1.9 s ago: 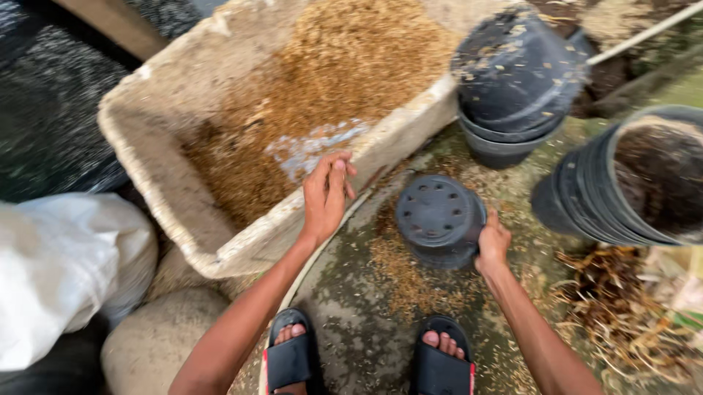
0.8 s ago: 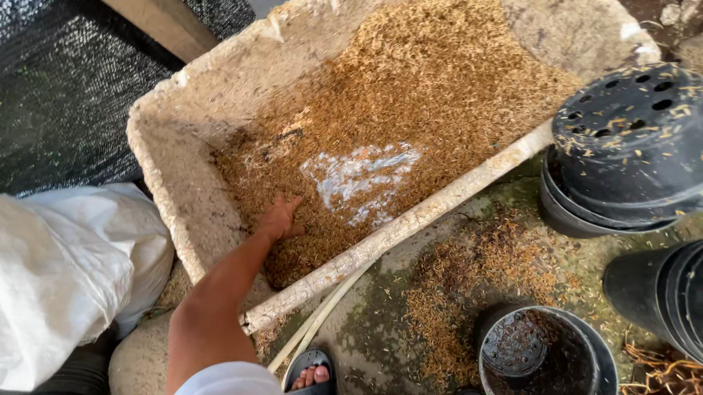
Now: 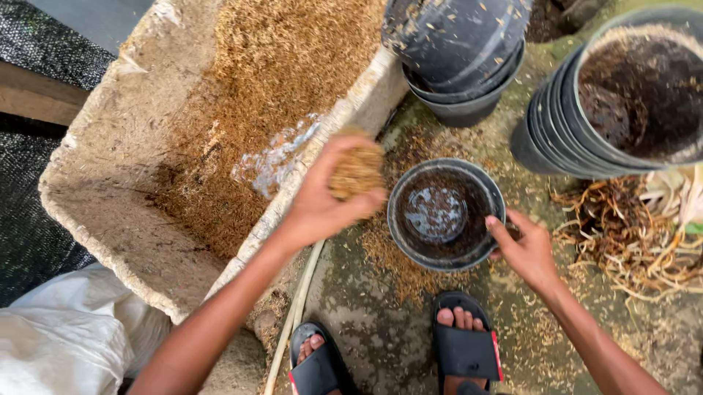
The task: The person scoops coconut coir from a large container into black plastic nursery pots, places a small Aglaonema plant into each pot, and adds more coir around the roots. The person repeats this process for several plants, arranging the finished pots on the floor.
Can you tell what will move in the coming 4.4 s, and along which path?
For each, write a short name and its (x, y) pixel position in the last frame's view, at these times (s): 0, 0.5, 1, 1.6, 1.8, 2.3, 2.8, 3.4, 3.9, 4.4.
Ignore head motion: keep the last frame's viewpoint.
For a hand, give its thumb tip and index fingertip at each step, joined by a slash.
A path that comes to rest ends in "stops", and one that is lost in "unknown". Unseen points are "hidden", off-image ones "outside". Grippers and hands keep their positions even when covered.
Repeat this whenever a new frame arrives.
small black plastic nursery pot: (446, 214) (459, 204) stops
small pink and green Aglaonema plant: hidden hidden hidden hidden hidden hidden hidden outside (686, 192) (642, 220)
left hand: (376, 200)/(370, 153) (477, 211)/(480, 178) (458, 219)/(474, 191) (463, 212)/(483, 211) (404, 157)/(427, 139) (435, 215)/(436, 211) (449, 224)/(479, 220) (467, 223)/(480, 209) (496, 191)/(490, 188) (520, 269)/(545, 194)
right hand: (490, 222)/(488, 212) (526, 233)/(520, 221) (536, 244)/(527, 234) (538, 247)/(528, 239) (541, 247)/(530, 238) (529, 236)/(523, 223) (681, 258)/(671, 254) outside (595, 222)/(606, 195) (553, 229)/(559, 215)

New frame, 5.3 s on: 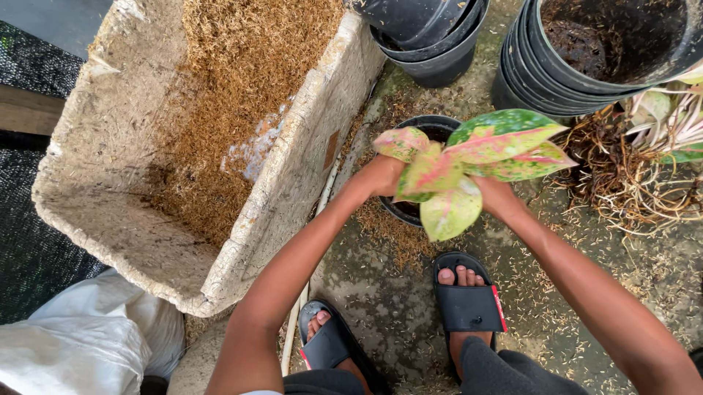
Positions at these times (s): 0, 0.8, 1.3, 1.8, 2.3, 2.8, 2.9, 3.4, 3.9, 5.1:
small pink and green Aglaonema plant: (456, 167) (446, 162) (462, 157) (473, 166) (486, 175) (478, 175) (474, 172) (466, 164) (475, 167) (505, 210)
left hand: (430, 182)/(434, 150) (433, 189)/(420, 141) (444, 182)/(454, 152) (270, 102)/(273, 101) (224, 191)/(206, 178) (271, 220)/(245, 206) (271, 226)/(252, 207) (213, 180)/(207, 167) (405, 202)/(400, 152) (285, 128)/(271, 94)
right hand: (455, 183)/(451, 167) (437, 190)/(444, 157) (433, 181)/(441, 132) (446, 179)/(460, 149) (472, 189)/(476, 173) (468, 185)/(475, 172) (466, 186)/(475, 171) (442, 175)/(456, 151) (448, 176)/(462, 154) (499, 215)/(504, 202)

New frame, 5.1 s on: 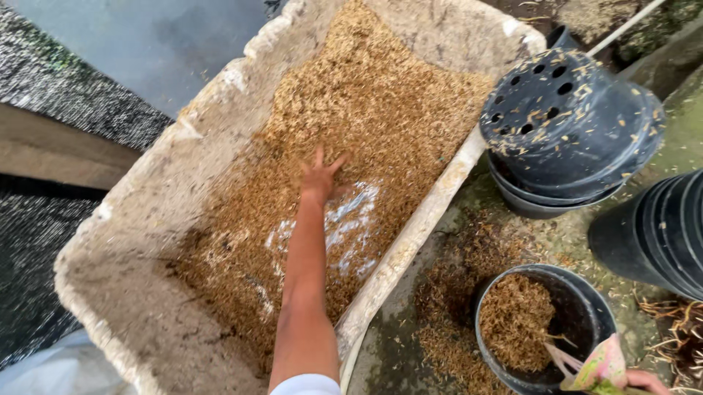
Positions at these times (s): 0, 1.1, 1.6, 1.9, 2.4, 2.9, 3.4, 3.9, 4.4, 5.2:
small pink and green Aglaonema plant: (595, 371) (616, 355) (604, 346) (600, 341) (573, 327) (579, 344) (586, 373) (587, 371) (588, 331) (579, 291)
left hand: (352, 192)/(346, 151) (436, 332)/(463, 293) (514, 309)/(541, 297) (520, 344)/(553, 330) (272, 251)/(256, 227) (318, 295)/(302, 263) (384, 246)/(391, 225) (293, 314)/(310, 302) (291, 313)/(309, 284) (473, 320)/(493, 293)
right hand: (585, 373)/(596, 361) (593, 382)/(598, 359) (579, 380)/(581, 367) (580, 371)/(575, 353) (578, 325)/(549, 326) (566, 359)/(553, 330) (573, 379)/(566, 349) (567, 375)/(558, 349) (556, 349)/(550, 331) (571, 335)/(558, 314)

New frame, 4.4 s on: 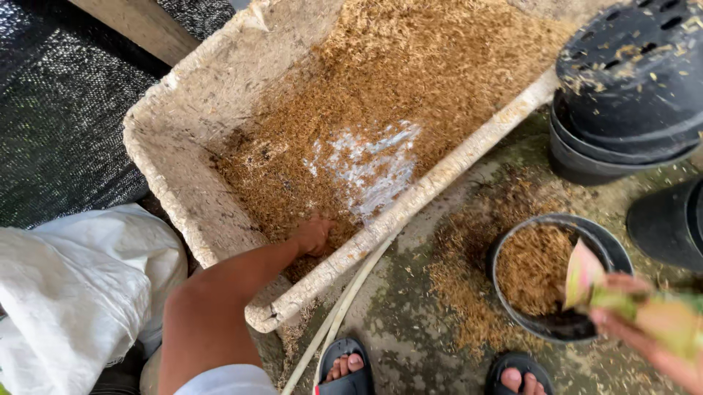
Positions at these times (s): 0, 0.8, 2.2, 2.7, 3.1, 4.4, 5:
small pink and green Aglaonema plant: (624, 302) (667, 273) (544, 267) (547, 277) (520, 292) (554, 320) (554, 320)
left hand: (323, 245)/(342, 223) (529, 254)/(560, 228) (522, 273)/(527, 228) (527, 279)/(533, 256) (508, 274)/(533, 243) (246, 237)/(251, 219) (266, 224)/(268, 216)
right hand: (591, 310)/(586, 294) (622, 289)/(609, 270) (564, 264)/(550, 246) (564, 300)/(546, 264) (532, 291)/(531, 284) (514, 379)/(523, 366) (411, 162)/(415, 169)

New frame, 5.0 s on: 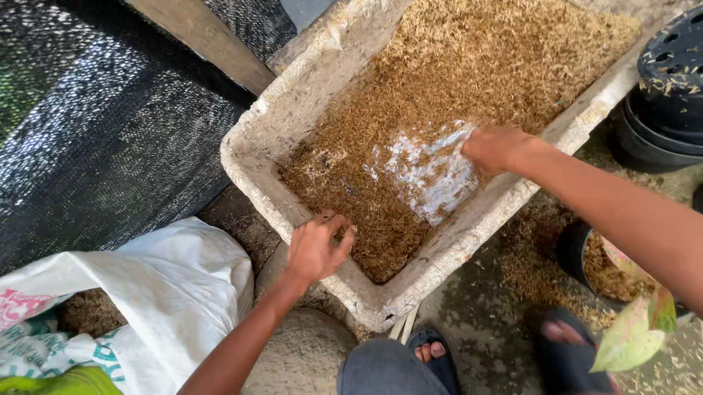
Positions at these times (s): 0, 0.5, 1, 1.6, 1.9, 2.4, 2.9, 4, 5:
left hand: (349, 232)/(345, 222) (367, 223)/(358, 217) (378, 212)/(364, 197) (371, 207)/(359, 198) (373, 205)/(359, 198) (372, 207)/(361, 198) (371, 211)/(362, 198) (374, 217)/(366, 206) (374, 220)/(366, 209)
right hand: (487, 164)/(492, 170) (441, 51)/(443, 32) (422, 16)/outside (423, 35)/(434, 25) (412, 53)/(429, 44) (411, 61)/(418, 55) (367, 212)/(353, 194) (319, 187)/(304, 174) (399, 124)/(399, 129)

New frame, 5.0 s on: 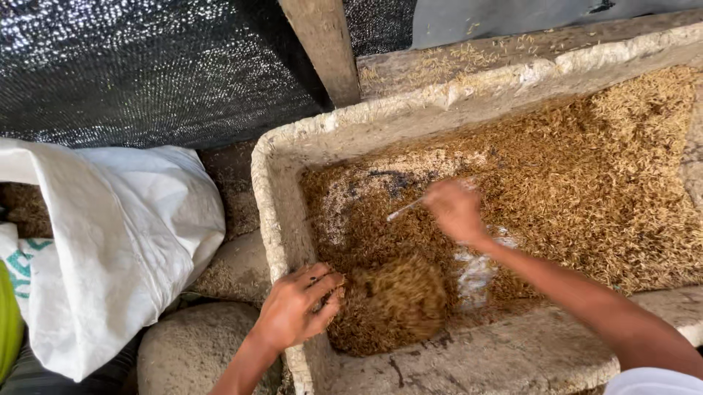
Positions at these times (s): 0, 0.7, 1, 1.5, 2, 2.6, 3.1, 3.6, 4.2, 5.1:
right hand: (432, 198)/(428, 202) (480, 227)/(479, 213) (538, 221)/(575, 192) (564, 194)/(592, 178) (562, 217)/(576, 210) (593, 209)/(636, 194) (586, 198)/(571, 196) (518, 223)/(528, 209) (589, 177)/(637, 176) (611, 124)/(607, 117)

